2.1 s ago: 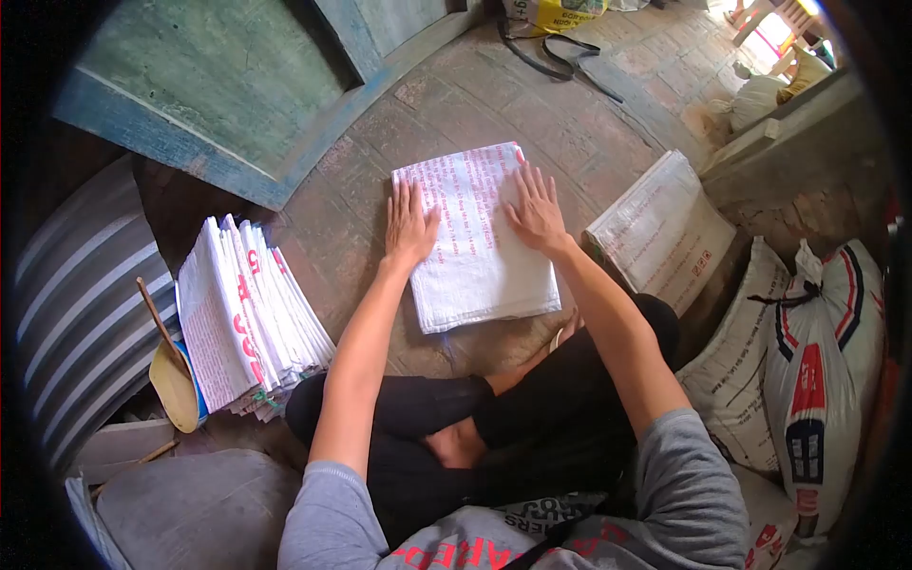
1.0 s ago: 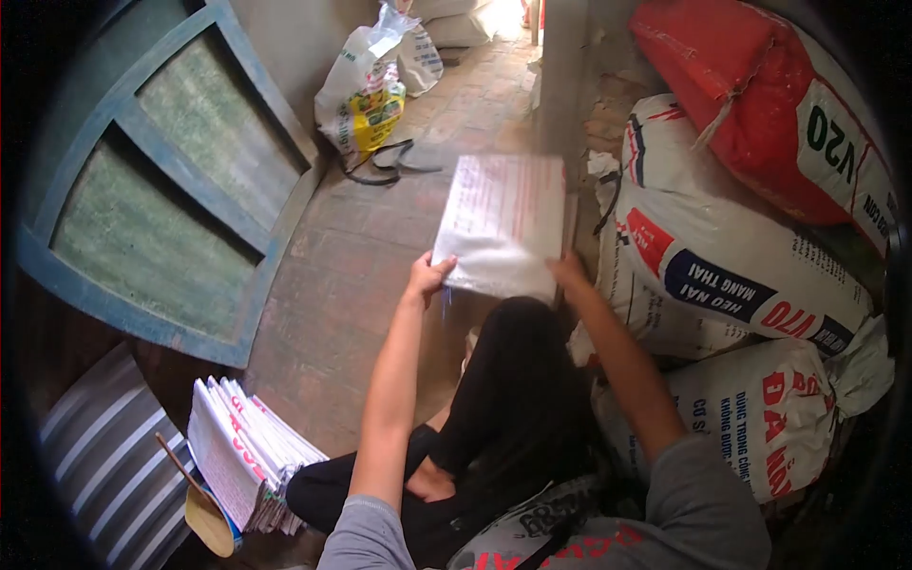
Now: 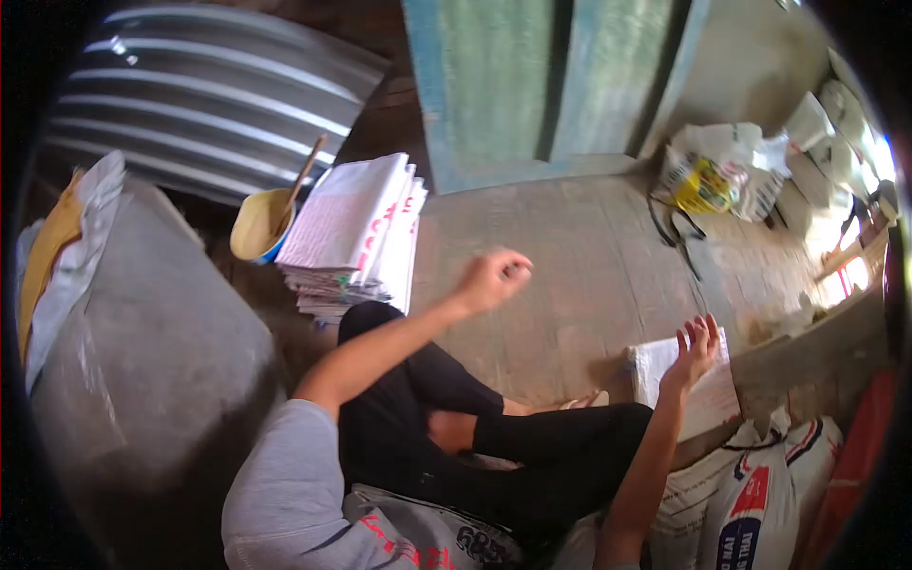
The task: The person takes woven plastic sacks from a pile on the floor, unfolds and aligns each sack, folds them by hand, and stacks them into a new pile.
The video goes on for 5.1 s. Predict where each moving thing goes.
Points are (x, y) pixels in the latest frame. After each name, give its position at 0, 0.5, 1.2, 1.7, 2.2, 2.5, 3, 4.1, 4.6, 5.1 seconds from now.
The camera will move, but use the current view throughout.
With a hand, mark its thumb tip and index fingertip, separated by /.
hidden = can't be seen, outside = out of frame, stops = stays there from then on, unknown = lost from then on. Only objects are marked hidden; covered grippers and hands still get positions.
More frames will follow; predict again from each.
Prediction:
white woven sack with red label: (342, 214) (342, 211) (560, 241) (547, 280) (544, 276) (544, 271) (551, 275) (533, 300) (540, 303) (535, 310)
left hand: (527, 273)/(527, 265) (362, 255)/(356, 244) (508, 238)/(513, 234) (544, 342)/(552, 317) (537, 326)/(538, 308) (535, 309)/(533, 296) (359, 195)/(360, 197) (459, 234)/(459, 231) (507, 327)/(504, 319) (461, 258)/(454, 237)
right hand: (704, 325)/(708, 315) (596, 303)/(593, 295) (594, 291)/(600, 285) (571, 295)/(559, 300) (539, 322)/(538, 309) (547, 316)/(540, 315) (740, 315)/(731, 305) (572, 383)/(587, 330) (583, 336)/(597, 318) (576, 321)/(606, 304)

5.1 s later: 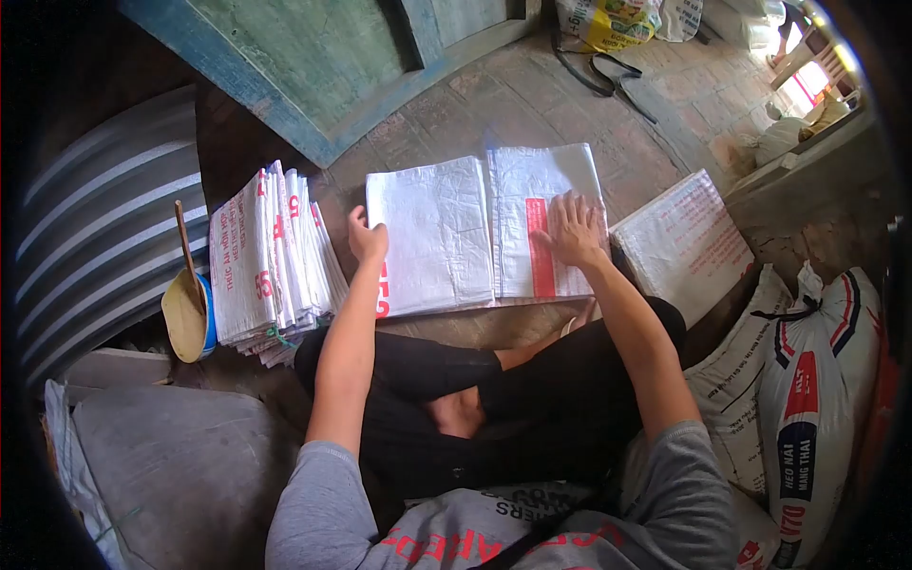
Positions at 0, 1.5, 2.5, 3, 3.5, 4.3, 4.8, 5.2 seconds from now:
white woven sack with red label: (487, 231) (474, 219) (466, 234) (472, 230) (451, 220) (506, 224) stops
left hand: (378, 225)/(360, 207) (522, 280)/(524, 239) (347, 278)/(347, 271) (353, 274)/(346, 281) (315, 206)/(315, 198) (511, 303)/(521, 288) (450, 276)/(442, 274) (450, 265)/(454, 261)
right hand: (536, 231)/(561, 196) (551, 188)/(574, 161) (577, 285)/(573, 263) (555, 300)/(544, 265) (511, 278)/(504, 252) (546, 217)/(546, 216) (550, 258)/(551, 256) (544, 244)/(536, 254)

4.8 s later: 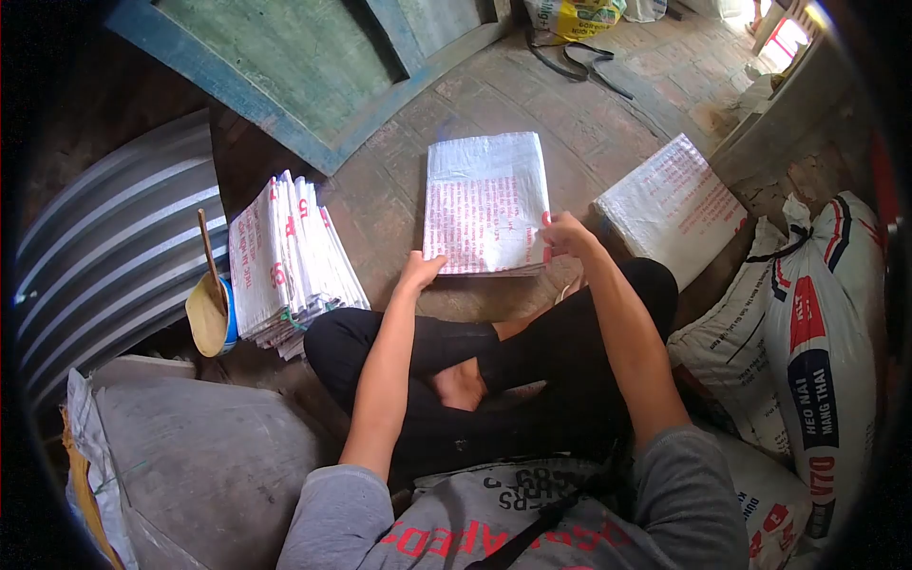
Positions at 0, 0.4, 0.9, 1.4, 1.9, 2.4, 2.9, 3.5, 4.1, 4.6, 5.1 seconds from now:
white woven sack with red label: (486, 204) (486, 201) (641, 152) (673, 206) (675, 208) stops
white 552F sack with green string: (259, 262) (259, 262) (259, 262) (259, 262) (256, 263) (255, 255) (388, 66) (460, 205) (462, 200) (463, 184) (458, 208)
left hand: (446, 256)/(440, 257) (439, 240)/(443, 237) (499, 256)/(509, 226) (496, 268)/(496, 247) (268, 244)/(254, 239) (261, 247)/(260, 245) (238, 74)/(257, 61) (539, 208)/(509, 179) (497, 176)/(496, 173) (261, 183)/(273, 176) (238, 263)/(250, 254)
right hand: (537, 231)/(539, 230) (529, 218)/(526, 230) (689, 199)/(695, 190) (680, 251)/(695, 247) (654, 173)/(666, 152) (508, 179)/(499, 168) (546, 158)/(485, 192) (507, 193)/(512, 168) (506, 195)/(516, 151) (635, 125)/(636, 133) (658, 156)/(659, 157)

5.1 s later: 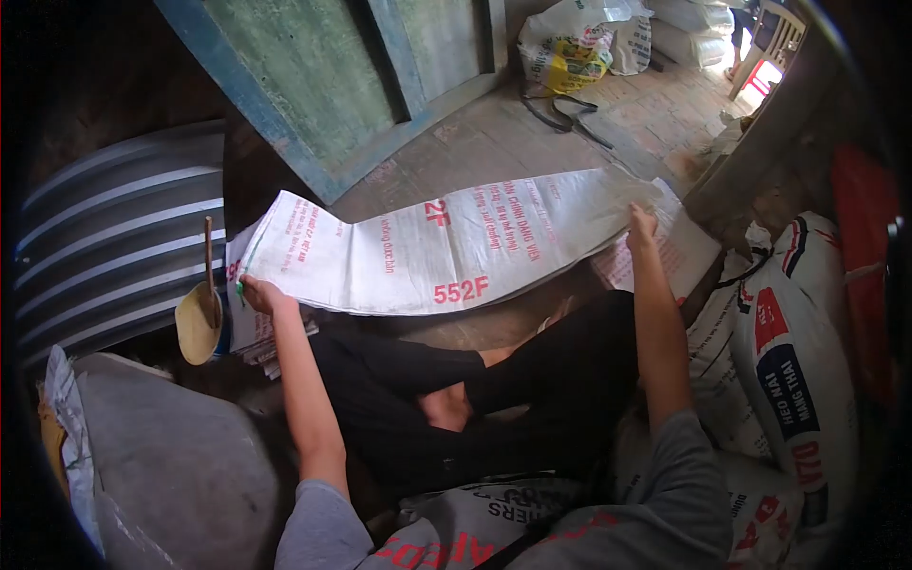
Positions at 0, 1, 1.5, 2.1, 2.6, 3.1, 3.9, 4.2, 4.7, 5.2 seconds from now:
left hand: (241, 272)/(252, 267) (395, 260)/(392, 253) (381, 302)/(362, 289) (369, 277)/(369, 283) (371, 278)/(357, 280) (374, 277)/(350, 264) (390, 261)/(361, 243) (381, 241)/(361, 222) (391, 274)/(374, 249) (382, 322)/(373, 310)
right hand: (632, 199)/(634, 201) (513, 295)/(503, 253) (519, 301)/(513, 245) (516, 275)/(522, 237) (481, 273)/(480, 265) (433, 246)/(448, 253) (447, 260)/(461, 254) (448, 259)/(460, 253) (446, 262)/(460, 251) (457, 285)/(455, 261)

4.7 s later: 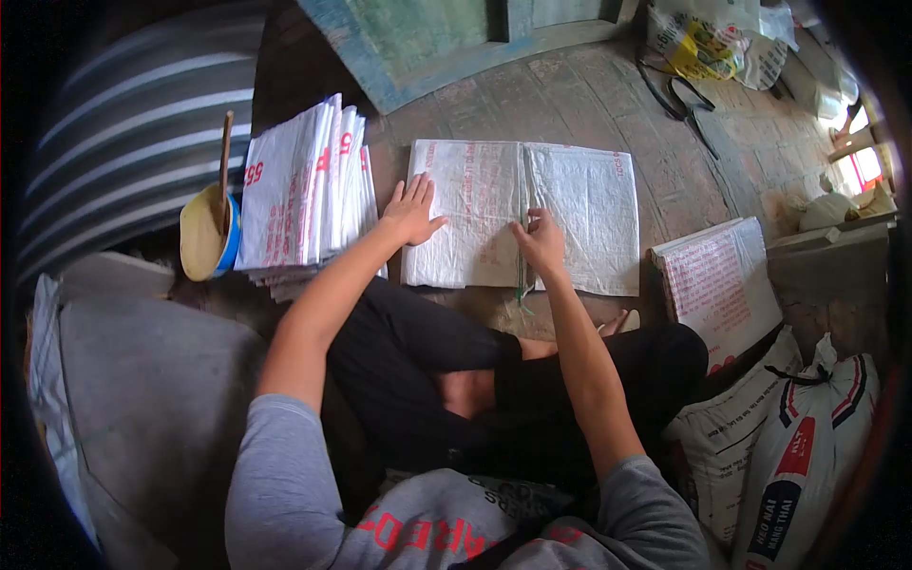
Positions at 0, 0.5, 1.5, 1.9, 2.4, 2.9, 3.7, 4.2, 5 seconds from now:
white 552F sack with green string: (522, 217) (520, 228) (537, 221) (583, 238) (570, 227) (564, 231) (572, 218) (563, 233) (758, 341)
left hand: (442, 218)/(428, 182) (418, 272)/(410, 252) (478, 196)/(460, 154) (626, 276)/(616, 230) (506, 222)/(492, 202) (499, 233)/(483, 222) (544, 245)/(538, 203) (505, 232)/(497, 227) (506, 287)/(507, 270)
right hand: (513, 225)/(531, 215) (518, 259)/(526, 230) (489, 278)/(502, 254) (515, 261)/(499, 254) (506, 280)/(498, 294) (596, 251)/(608, 254) (589, 228)/(608, 203) (595, 244)/(603, 239) (732, 333)/(732, 338)

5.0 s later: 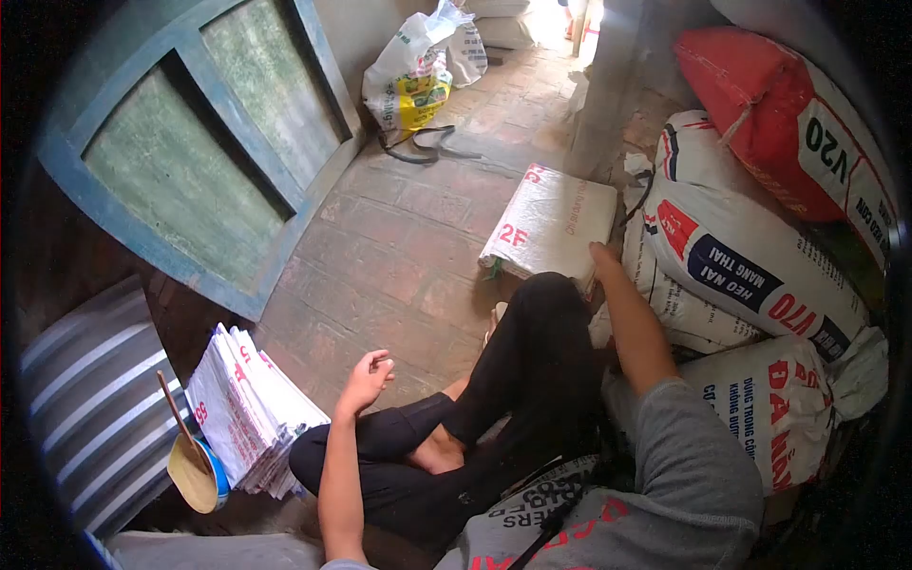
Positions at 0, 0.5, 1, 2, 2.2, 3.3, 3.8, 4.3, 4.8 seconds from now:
white 552F sack with green string: (551, 225) (515, 234) stops
white 552SF woven sack: (222, 408) (222, 408) (222, 413) (373, 281) (374, 287) (357, 282) (362, 322) (316, 292) (337, 332)
left hand: (391, 362)/(388, 354) (298, 372)/(297, 363) (257, 420)/(246, 422) (371, 326)/(331, 306) (376, 340)/(356, 324) (209, 359)/(211, 361) (198, 400)/(195, 403) (212, 369)/(210, 373) (242, 357)/(241, 357)
right hand: (587, 241)/(596, 243) (585, 225)/(611, 220) (414, 254)/(407, 247) (409, 255)/(406, 251) (405, 259)/(399, 275) (480, 179)/(481, 184) (521, 159)/(521, 154) (428, 204)/(418, 192) (404, 322)/(390, 322)

